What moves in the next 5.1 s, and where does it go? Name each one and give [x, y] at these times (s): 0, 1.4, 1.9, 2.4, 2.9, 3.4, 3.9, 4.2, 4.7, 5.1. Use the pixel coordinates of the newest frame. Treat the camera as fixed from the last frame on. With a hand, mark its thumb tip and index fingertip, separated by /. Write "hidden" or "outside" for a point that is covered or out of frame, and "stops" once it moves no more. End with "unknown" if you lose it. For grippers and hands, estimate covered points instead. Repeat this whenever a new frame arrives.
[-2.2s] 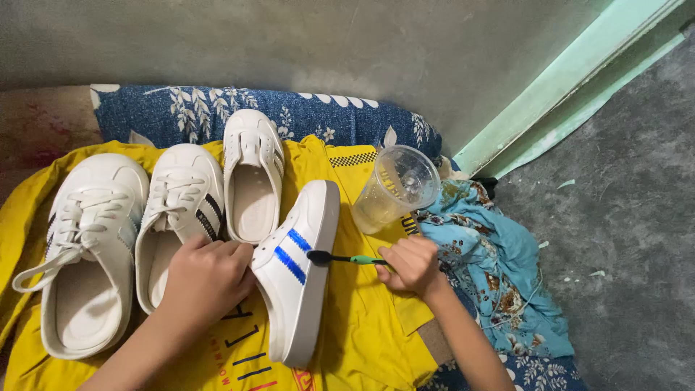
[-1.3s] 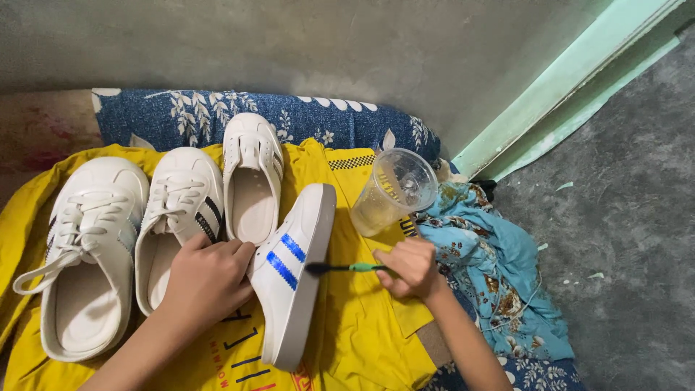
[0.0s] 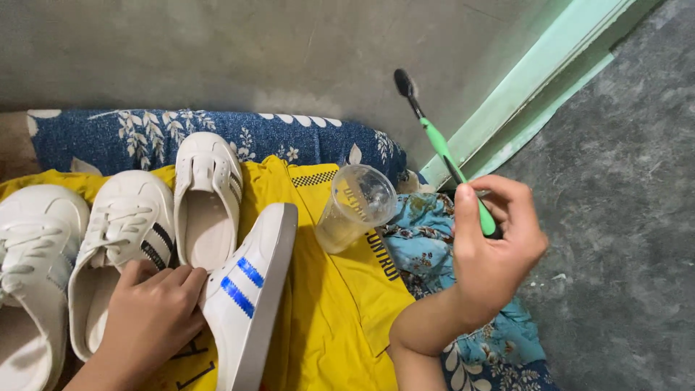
green and black toothbrush: [437, 139] [397, 193] [389, 191] [376, 202] [355, 204] [351, 201] [346, 199] [347, 197] [350, 202] [349, 196]
right hand: [468, 185]/[470, 189] [413, 163]/[420, 177] [408, 173]/[407, 176] [380, 176]/[407, 185] [357, 173]/[381, 178] [352, 175]/[370, 172] [347, 170]/[360, 172] [352, 163]/[365, 162] [348, 169]/[365, 175] [359, 158]/[374, 164]

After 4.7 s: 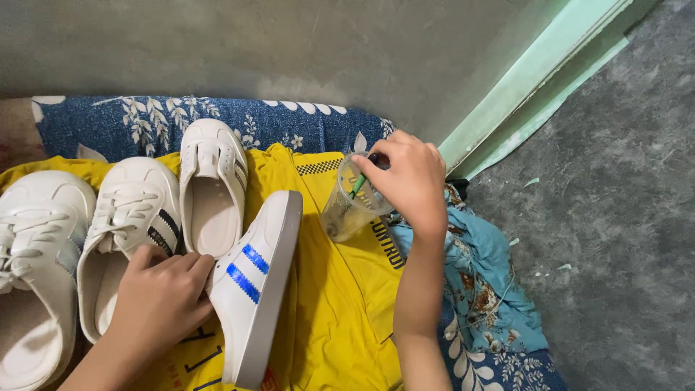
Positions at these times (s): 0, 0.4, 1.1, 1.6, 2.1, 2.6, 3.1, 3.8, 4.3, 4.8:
green and black toothbrush: [355, 190] [354, 184] [355, 189] [358, 182] [384, 208] [384, 215] [381, 212] [380, 211] stops
right hand: [354, 157]/[371, 163] [365, 145]/[379, 152] [363, 143]/[376, 152] [371, 148]/[384, 152] [414, 203]/[418, 204] [421, 253]/[428, 230] [409, 256]/[411, 230] [401, 248]/[405, 217] [392, 246]/[392, 210] [397, 240]/[401, 200]

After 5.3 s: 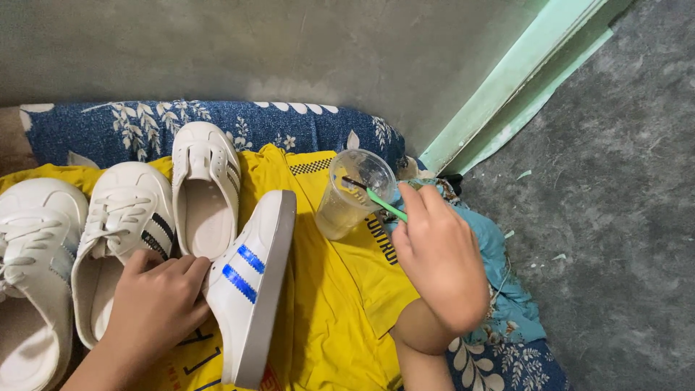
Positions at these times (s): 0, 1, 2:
green and black toothbrush: [379, 200] [383, 212] [390, 220]
right hand: [403, 225]/[401, 188] [408, 246]/[401, 218] [401, 257]/[410, 234]

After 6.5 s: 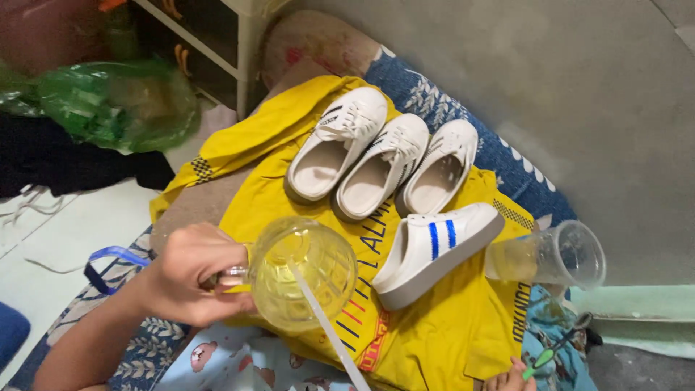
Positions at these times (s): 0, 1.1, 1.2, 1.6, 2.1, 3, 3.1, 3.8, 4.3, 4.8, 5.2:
glass mug with a straw: [301, 274] [303, 259] [303, 261] [300, 267] [298, 266] [298, 264] [297, 263] [300, 264] [299, 265] [303, 282] [302, 287]
left hand: [265, 302]/[223, 283] [264, 280]/[223, 274] [263, 284]/[222, 276] [261, 290]/[219, 285] [258, 288]/[218, 283] [257, 286]/[218, 282] [261, 284]/[218, 282] [261, 280]/[219, 280] [265, 289]/[218, 285] [265, 321]/[222, 301] [262, 322]/[213, 304]

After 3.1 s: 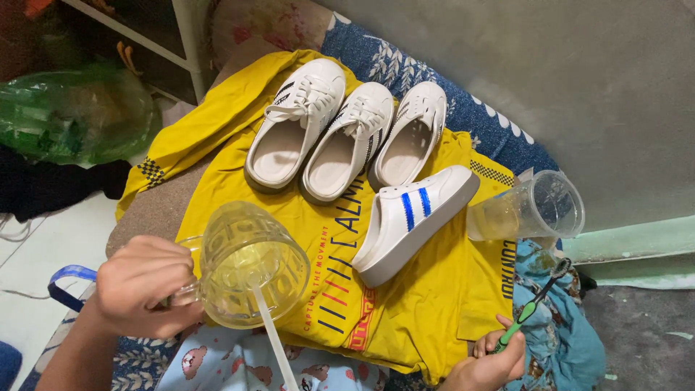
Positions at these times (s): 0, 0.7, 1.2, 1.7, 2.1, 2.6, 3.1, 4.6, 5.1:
green and black toothbrush: [528, 312] [526, 312] [527, 313] [525, 312] [526, 312] [526, 312] [525, 314] [574, 227] [580, 213]
glass mug with a straw: [252, 266] [254, 267] [253, 268] [259, 286] [258, 291] [261, 290] [261, 289] [281, 228] [271, 245]
left hand: [210, 296]/[164, 300] [208, 292]/[164, 298] [214, 301]/[164, 303] [217, 335]/[170, 320] [213, 337]/[158, 326] [215, 332]/[165, 323] [218, 326]/[165, 324] [261, 265]/[217, 248] [233, 267]/[209, 251]
right hand: [522, 331]/[498, 320] [521, 331]/[497, 320] [520, 334]/[497, 321] [519, 333]/[498, 319] [520, 334]/[497, 319] [521, 333]/[497, 320] [519, 333]/[497, 320] [599, 247]/[598, 242] [603, 219]/[609, 224]

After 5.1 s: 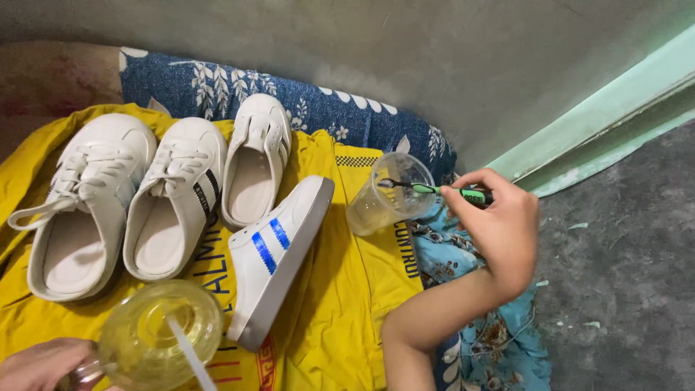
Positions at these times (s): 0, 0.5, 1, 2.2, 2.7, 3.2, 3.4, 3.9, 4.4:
green and black toothbrush: [427, 189] [426, 198] [413, 187] [412, 184] [413, 184] [411, 182] [402, 182] [428, 186] [432, 234]
glass mug with a straw: [161, 335] [231, 329] [224, 340] [211, 331] [204, 320] [202, 321] [197, 322] [181, 323] [181, 327]
left hand: [115, 386]/[73, 385] [188, 380]/[116, 379] outside outside [144, 383]/outside [140, 382]/[93, 388] [145, 375]/[79, 386] [145, 360]/[80, 378] [126, 381]/[107, 367]
right hand: [446, 188]/[452, 191] [449, 182]/[447, 186] [434, 172]/[432, 176] [430, 164]/[430, 168] [432, 165]/[431, 169] [431, 162]/[432, 169] [422, 161]/[422, 168] [455, 169]/[452, 169] [455, 270]/[451, 255]

